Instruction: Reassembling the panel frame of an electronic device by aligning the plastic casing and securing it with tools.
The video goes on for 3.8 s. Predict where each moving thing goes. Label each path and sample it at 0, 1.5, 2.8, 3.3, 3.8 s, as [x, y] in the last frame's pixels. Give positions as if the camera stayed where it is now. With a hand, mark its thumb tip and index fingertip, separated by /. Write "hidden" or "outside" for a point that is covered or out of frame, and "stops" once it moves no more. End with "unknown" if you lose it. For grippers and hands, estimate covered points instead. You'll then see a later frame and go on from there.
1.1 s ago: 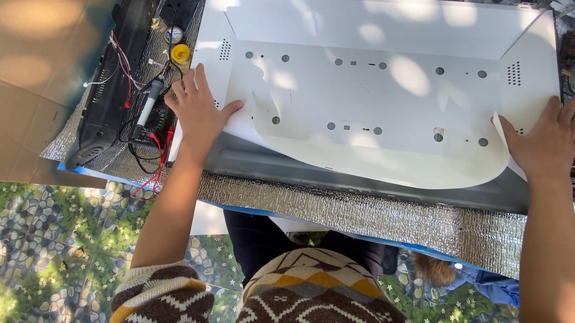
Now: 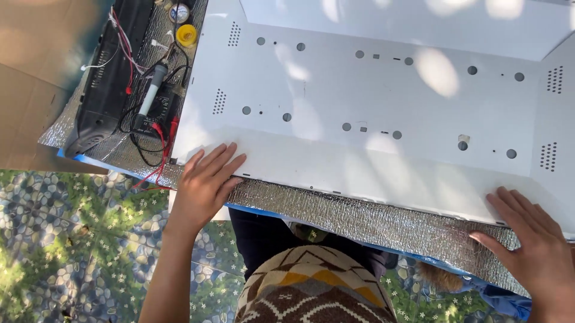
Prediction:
left hand: [242, 181]/[246, 156] [344, 77]/[332, 40] [349, 75]/[328, 34] [349, 79]/[327, 39] [347, 78]/[327, 41]
right hand: [478, 236]/[491, 197] [454, 71]/[491, 48] [455, 70]/[492, 50] [453, 71]/[491, 49] [451, 72]/[491, 50]

